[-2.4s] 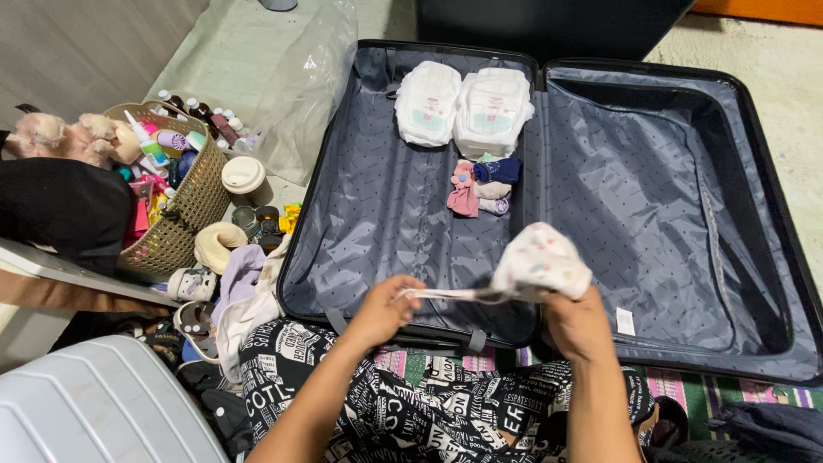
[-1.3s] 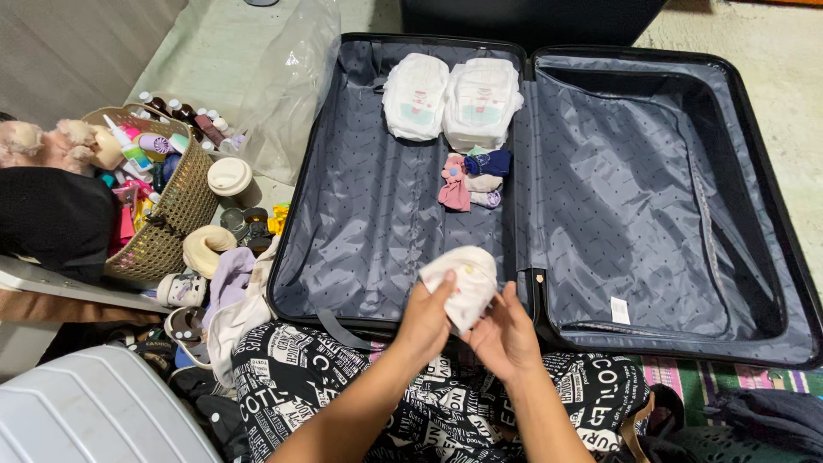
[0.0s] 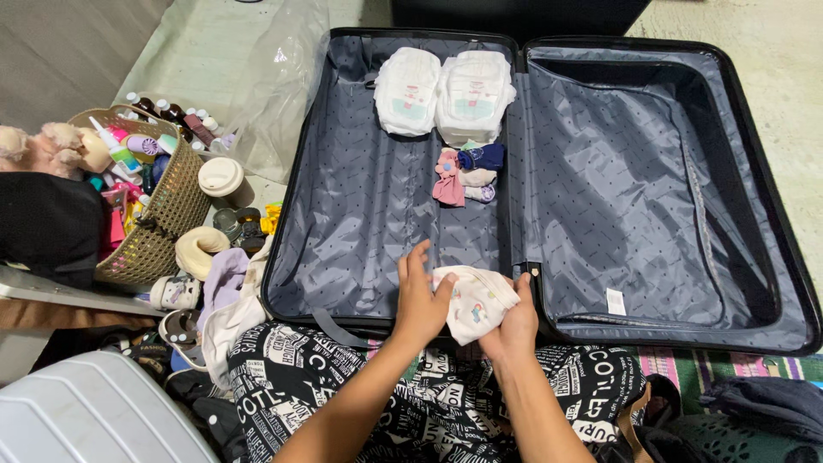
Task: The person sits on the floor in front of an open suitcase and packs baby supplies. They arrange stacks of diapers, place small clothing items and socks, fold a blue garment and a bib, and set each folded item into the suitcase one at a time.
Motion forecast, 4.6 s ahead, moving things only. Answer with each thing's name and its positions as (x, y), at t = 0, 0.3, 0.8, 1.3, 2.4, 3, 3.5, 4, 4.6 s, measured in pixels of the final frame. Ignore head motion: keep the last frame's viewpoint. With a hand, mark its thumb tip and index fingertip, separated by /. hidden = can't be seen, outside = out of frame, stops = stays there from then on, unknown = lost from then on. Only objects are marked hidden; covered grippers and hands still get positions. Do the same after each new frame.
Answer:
white patterned baby bib: (476, 301) (469, 298) (469, 290) (460, 266) (478, 209) (472, 197) stops
white bib with colorful print: (221, 334) (221, 334) (221, 334) (221, 334) (221, 334) (221, 334) (221, 334) (220, 315) (346, 195)
left hand: (453, 279)/(432, 248) (477, 316)/(460, 285) (450, 291)/(457, 271) (457, 303)/(451, 259) (470, 237)/(472, 232) (485, 247)/(482, 227) (347, 281)/(347, 264) (205, 313)/(198, 313) (336, 237)/(327, 216)
right hand: (528, 276)/(490, 272) (528, 265)/(487, 260) (516, 268)/(470, 275) (464, 282)/(456, 270) (461, 314)/(457, 303) (458, 309)/(456, 299) (455, 295)/(453, 285) (458, 289)/(457, 279) (416, 287)/(396, 288)

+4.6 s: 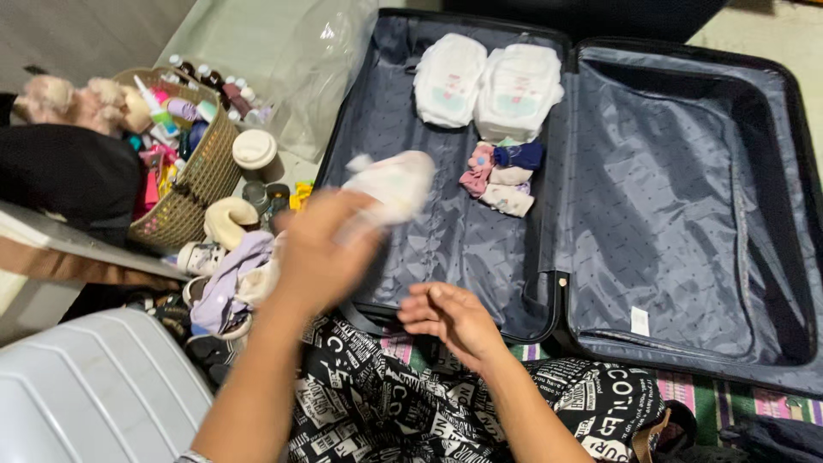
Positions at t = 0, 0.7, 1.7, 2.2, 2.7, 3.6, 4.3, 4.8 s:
white bib with colorful print: (390, 188) (497, 292) (471, 274) (488, 286) (530, 279) (485, 289) (497, 295) (504, 279)
left hand: (373, 229)/(367, 207) (441, 271)/(432, 276) (430, 269)/(429, 248) (454, 280)/(456, 269) (459, 293)/(462, 295) (497, 367)/(499, 356) (492, 313)/(516, 299) (508, 353)/(525, 336)
right hand: (442, 286)/(421, 284) (536, 250)/(482, 239) (510, 284)/(519, 253) (541, 234)/(539, 231) (600, 231)/(599, 227) (517, 279)/(494, 251) (549, 290)/(504, 270) (572, 293)/(512, 264)

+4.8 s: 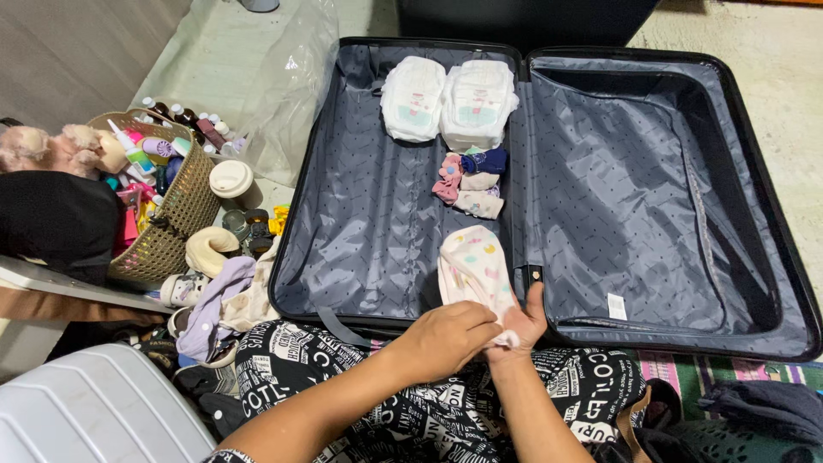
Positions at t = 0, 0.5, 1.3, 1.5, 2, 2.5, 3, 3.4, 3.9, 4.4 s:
white bib with colorful print: (476, 277) (483, 272) (488, 277) (489, 273) (487, 271) (486, 276) (480, 230) (471, 237) (472, 218) (472, 218)
left hand: (486, 346)/(499, 328) (479, 307)/(486, 288) (481, 304)/(484, 289) (488, 313)/(491, 294) (470, 278)/(476, 264) (472, 295)/(474, 267) (465, 240)/(471, 229) (471, 272)/(476, 250) (472, 265)/(473, 243) (229, 291)/(216, 276)
right hand: (542, 284)/(486, 263) (556, 291)/(490, 263) (566, 291)/(497, 248) (570, 292)/(502, 248) (535, 285)/(495, 262) (490, 287)/(489, 276) (489, 310)/(481, 295) (485, 317)/(475, 299) (489, 307)/(479, 290) (488, 290)/(483, 278)

